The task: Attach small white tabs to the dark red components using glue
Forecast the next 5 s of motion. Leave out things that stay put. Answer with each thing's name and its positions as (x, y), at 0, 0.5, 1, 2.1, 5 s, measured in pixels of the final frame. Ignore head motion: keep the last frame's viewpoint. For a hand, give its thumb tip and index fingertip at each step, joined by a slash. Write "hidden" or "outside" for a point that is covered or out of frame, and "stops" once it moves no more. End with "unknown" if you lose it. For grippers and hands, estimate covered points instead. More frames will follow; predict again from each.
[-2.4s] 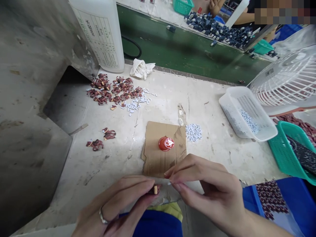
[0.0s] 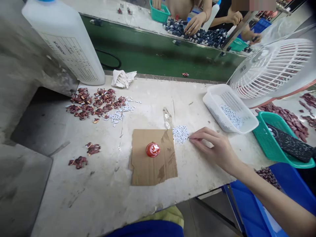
dark red component: hidden hidden (136, 218) (145, 192) (186, 80)
small white tab: hidden (187, 142) (163, 150) (148, 188) hidden
right hand: (195, 141)/(190, 140) (198, 149)/(189, 145) (169, 150)/(165, 151) (157, 191)/(148, 195) (191, 152)/(186, 152)

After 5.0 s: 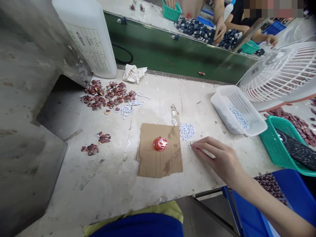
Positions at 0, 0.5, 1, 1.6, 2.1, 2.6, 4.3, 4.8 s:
dark red component: hidden (133, 179) (133, 183) (139, 176) (148, 175) (151, 176) (189, 73) (189, 73)
small white tab: (190, 145) (189, 144) (165, 142) (167, 145) (157, 174) hidden hidden hidden
small white tab: hidden hidden hidden hidden hidden hidden (187, 146) (167, 140)
right hand: (197, 149)/(192, 148) (194, 147)/(190, 147) (174, 144)/(166, 144) (176, 147)/(169, 147) (165, 177)/(158, 178) (178, 191)/(157, 180) (194, 151)/(187, 149) (177, 144)/(169, 143)

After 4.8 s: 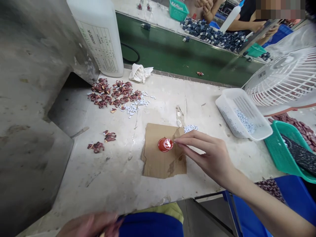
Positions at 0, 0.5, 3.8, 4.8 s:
dark red component: hidden (141, 182) (203, 75) (203, 75)
dark red component: hidden hidden (128, 185) (142, 174)

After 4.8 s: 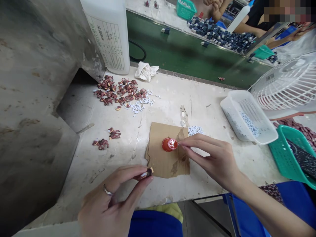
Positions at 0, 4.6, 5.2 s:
dark red component: (147, 173) (221, 77) (221, 77)
dark red component: hidden (145, 182) (164, 179)
small white tab: hidden (178, 144) (171, 174)
left hand: (147, 176)/(143, 171) (142, 187)/(145, 177) (157, 184)/(163, 178)
right hand: (186, 149)/(179, 146) (187, 146)/(179, 146) (178, 180)/(171, 177)

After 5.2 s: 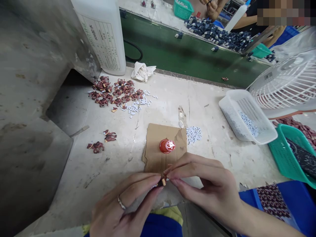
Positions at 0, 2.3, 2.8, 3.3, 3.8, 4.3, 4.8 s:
dark red component: (162, 182) (196, 92) stops
dark red component: hidden hidden hidden hidden (150, 180) (159, 182) (161, 180)
small white tab: hidden (202, 147) (182, 147) (175, 144) (177, 146) (165, 179) hidden
right hand: (174, 184)/(167, 182) (209, 151)/(203, 149) (188, 149)/(183, 149) (183, 148)/(176, 147) (184, 151)/(178, 149) (172, 184)/(165, 182) (177, 186)/(165, 180)

